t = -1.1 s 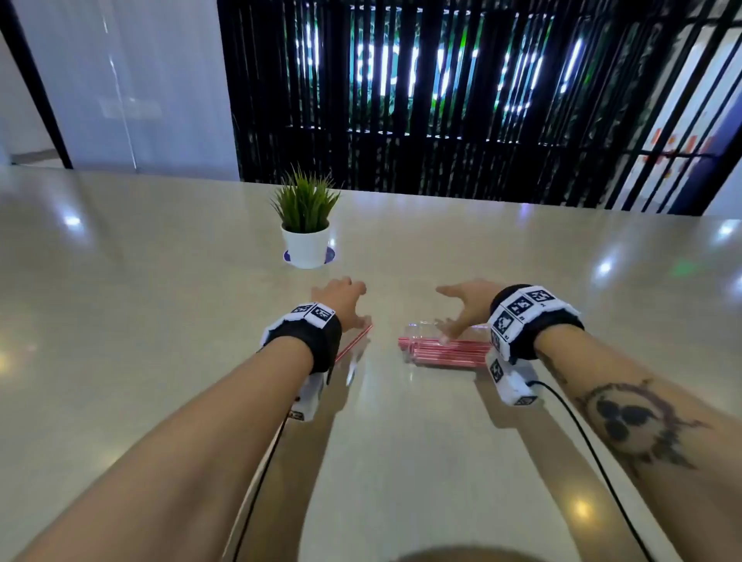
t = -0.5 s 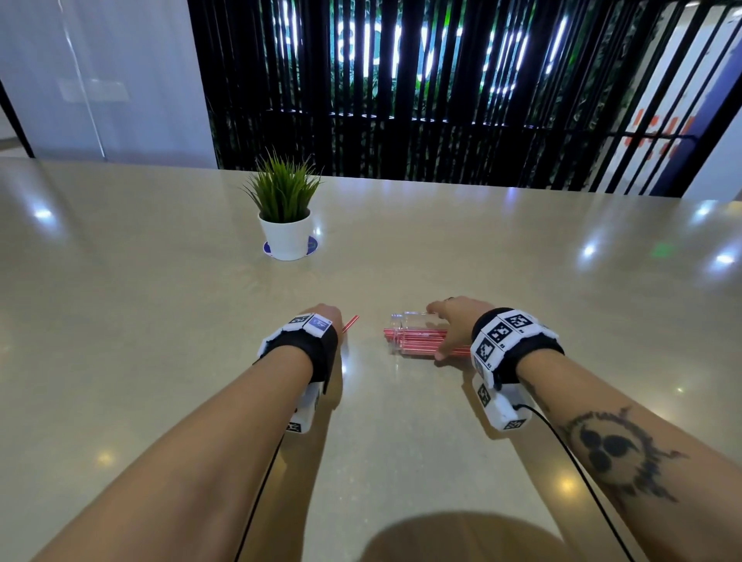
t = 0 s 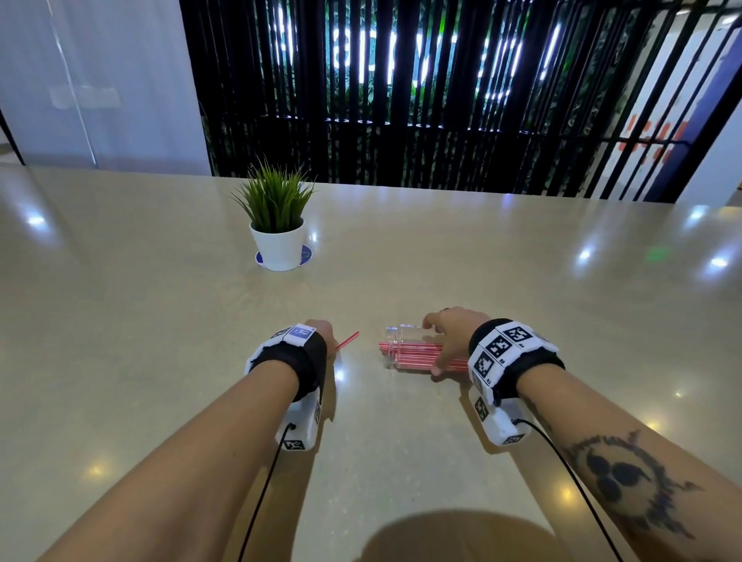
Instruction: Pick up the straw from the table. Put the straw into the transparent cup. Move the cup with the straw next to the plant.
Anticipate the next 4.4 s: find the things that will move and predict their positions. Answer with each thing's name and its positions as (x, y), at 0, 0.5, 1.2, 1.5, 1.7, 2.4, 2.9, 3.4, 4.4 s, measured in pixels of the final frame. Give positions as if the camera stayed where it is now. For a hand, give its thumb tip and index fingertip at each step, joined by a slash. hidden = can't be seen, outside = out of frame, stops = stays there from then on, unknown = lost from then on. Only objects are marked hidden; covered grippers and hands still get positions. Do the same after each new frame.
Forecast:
red striped straw: (342, 344) (338, 332) (331, 281) (319, 214) (351, 195) hidden hidden hidden hidden
transparent cup of red straws: (427, 349) (427, 349) (428, 311) (420, 302) (419, 295) (410, 292) (374, 255) (339, 215) (319, 238)
left hand: (327, 352)/(323, 349) (328, 336)/(322, 340) (327, 282)/(329, 281) (318, 212)/(312, 212) (348, 192)/(344, 194) (414, 228)/(391, 212) (388, 211)/(357, 184) (349, 185)/(315, 164) (299, 236)/(313, 191)
right hand: (432, 379)/(422, 328) (433, 376)/(423, 326) (419, 333)/(425, 291) (401, 309)/(426, 278) (398, 302)/(429, 272) (389, 291)/(423, 265) (361, 261)/(384, 225) (329, 228)/(354, 197) (316, 252)/(333, 230)

